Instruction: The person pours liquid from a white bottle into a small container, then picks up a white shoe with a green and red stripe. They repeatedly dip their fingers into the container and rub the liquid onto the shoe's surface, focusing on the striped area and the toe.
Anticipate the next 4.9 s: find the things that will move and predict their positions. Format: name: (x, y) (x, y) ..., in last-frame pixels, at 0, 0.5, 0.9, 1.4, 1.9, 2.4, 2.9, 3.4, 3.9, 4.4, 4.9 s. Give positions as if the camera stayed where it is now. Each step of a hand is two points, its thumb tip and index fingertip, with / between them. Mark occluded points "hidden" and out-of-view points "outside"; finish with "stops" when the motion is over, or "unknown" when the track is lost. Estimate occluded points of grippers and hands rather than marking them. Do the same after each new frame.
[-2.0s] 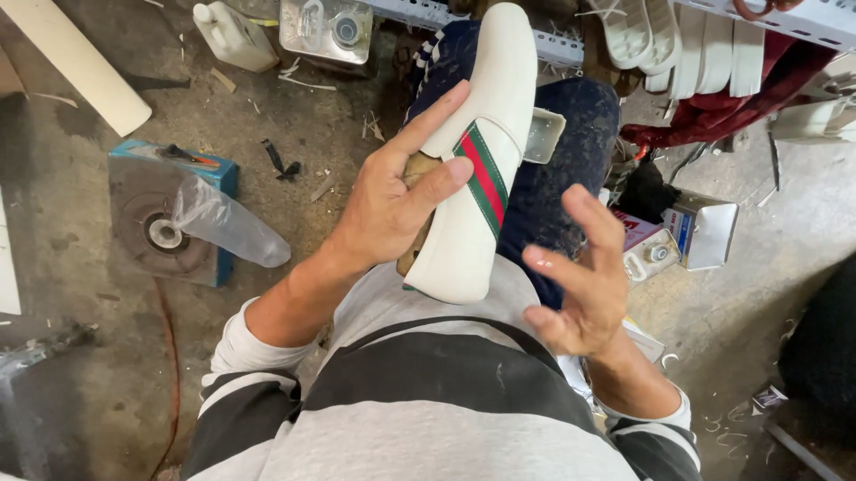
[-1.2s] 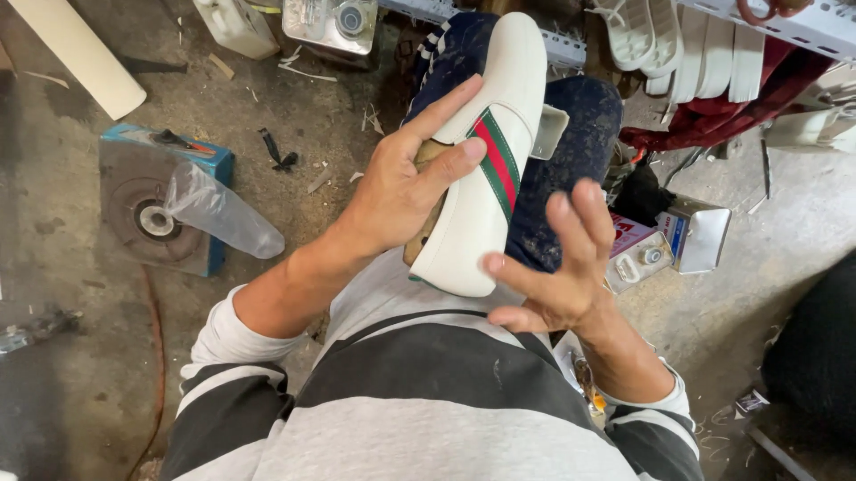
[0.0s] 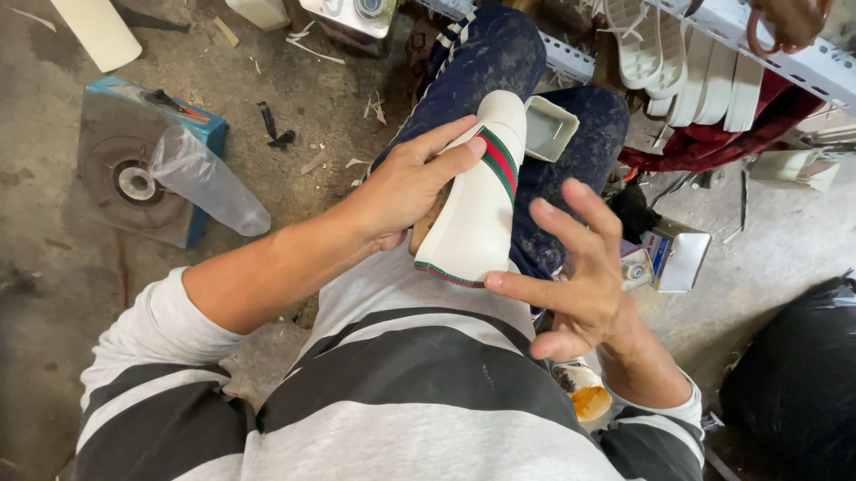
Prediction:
white shoe with green and red stripe: (479, 190) (485, 184) (495, 186) (507, 160) (485, 164) (465, 140) (507, 164) (515, 190) (523, 192) (475, 154) (456, 144)
left hand: (479, 141)/(477, 118) (487, 152)/(487, 108) (496, 172)/(499, 113) (493, 178)/(484, 92) (423, 136)/(477, 84) (437, 104)/(457, 80) (464, 181)/(461, 103) (478, 211)/(474, 130) (482, 211)/(476, 132) (456, 117)/(458, 96) (445, 99)/(446, 83)
right hand: (539, 349)/(490, 283) (517, 349)/(491, 282) (540, 310)/(508, 241) (600, 269)/(569, 227) (655, 94)/(684, 45) (518, 167)/(542, 133) (591, 206)/(604, 177) (574, 251)/(599, 199) (562, 251)/(572, 227) (581, 165)/(626, 116) (536, 163)/(556, 136)

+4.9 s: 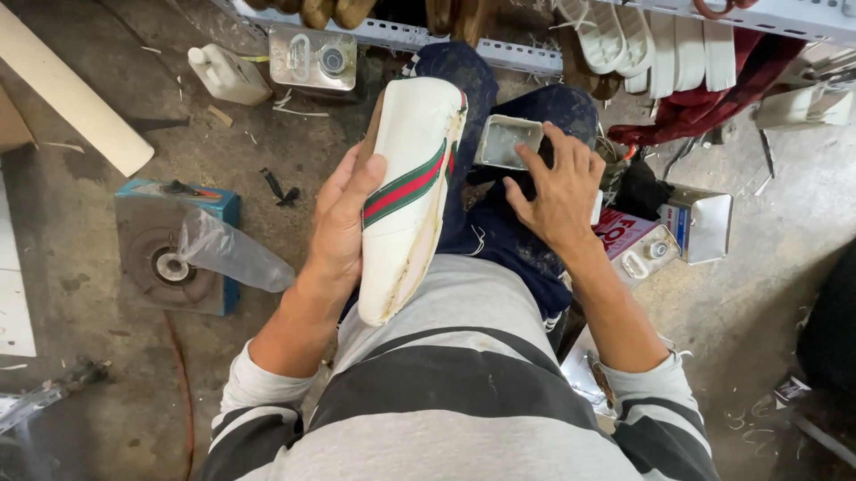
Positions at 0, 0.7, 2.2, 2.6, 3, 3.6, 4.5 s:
white shoe with green and red stripe: (408, 191) (448, 227) (450, 234) (450, 232) (414, 191) (431, 174) (452, 189)
left hand: (384, 158)/(388, 139) (444, 198)/(440, 161) (444, 223)/(435, 166) (429, 212)/(430, 164) (376, 174)/(419, 162) (412, 196)/(425, 142) (434, 224)/(439, 155)
right hand: (507, 177)/(519, 149) (477, 249)/(485, 201) (529, 235)/(526, 172) (571, 206)/(554, 165) (498, 176)/(514, 138) (527, 229)/(537, 189) (482, 301)/(466, 243)

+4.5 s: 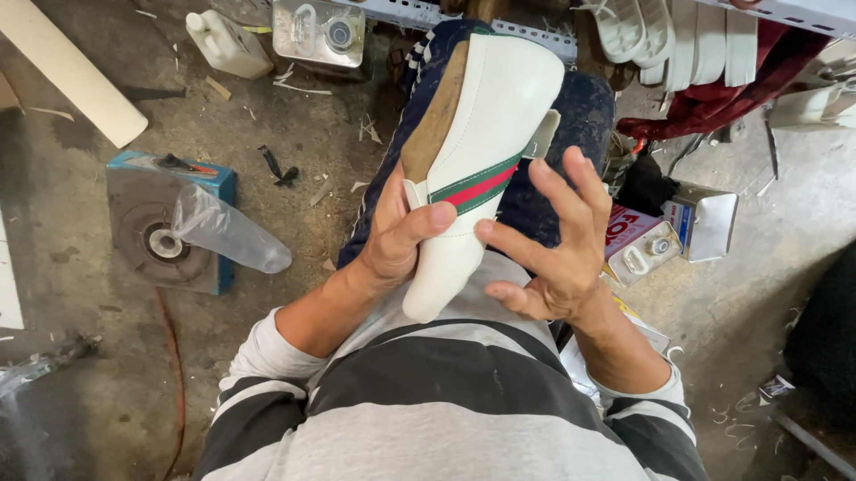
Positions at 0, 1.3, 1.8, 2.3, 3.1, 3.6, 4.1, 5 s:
white shoe with green and red stripe: (471, 171) (437, 140) (479, 154) (477, 159) (446, 145) (439, 139) (453, 129) (444, 160)
left hand: (452, 207)/(458, 134) (413, 148)/(423, 104) (459, 177)/(457, 104) (454, 183)/(452, 108) (438, 145)/(434, 108) (423, 134)/(430, 104) (445, 117)/(435, 96) (445, 120)/(432, 124)
right hand: (496, 290)/(481, 229) (518, 171)/(539, 150) (504, 285)/(490, 232) (485, 278)/(489, 208) (477, 323)/(467, 280) (504, 158)/(518, 120) (532, 245)/(539, 204) (476, 292)/(470, 273)

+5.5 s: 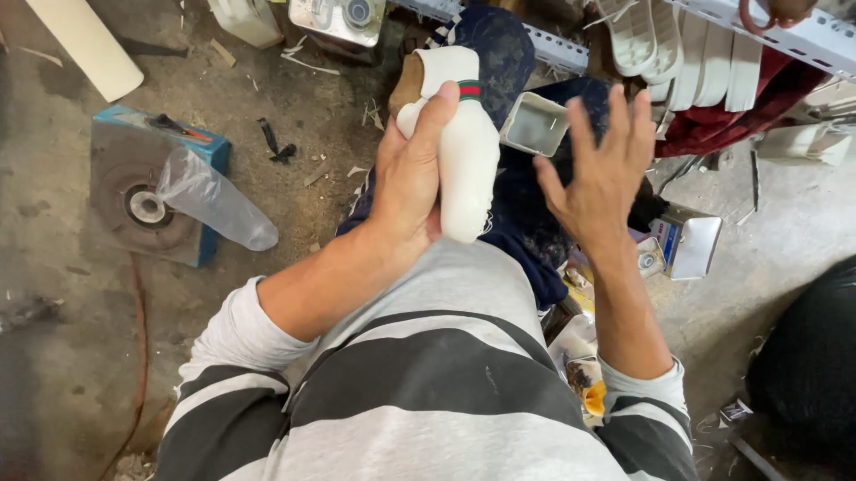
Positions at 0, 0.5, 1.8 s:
white shoe with green and red stripe: (459, 134) (449, 139) (448, 176)
left hand: (448, 92)/(449, 85) (438, 93)/(437, 98) (433, 122)/(433, 130)
right hand: (533, 163)/(567, 117) (531, 170)/(550, 145) (480, 311)/(460, 261)

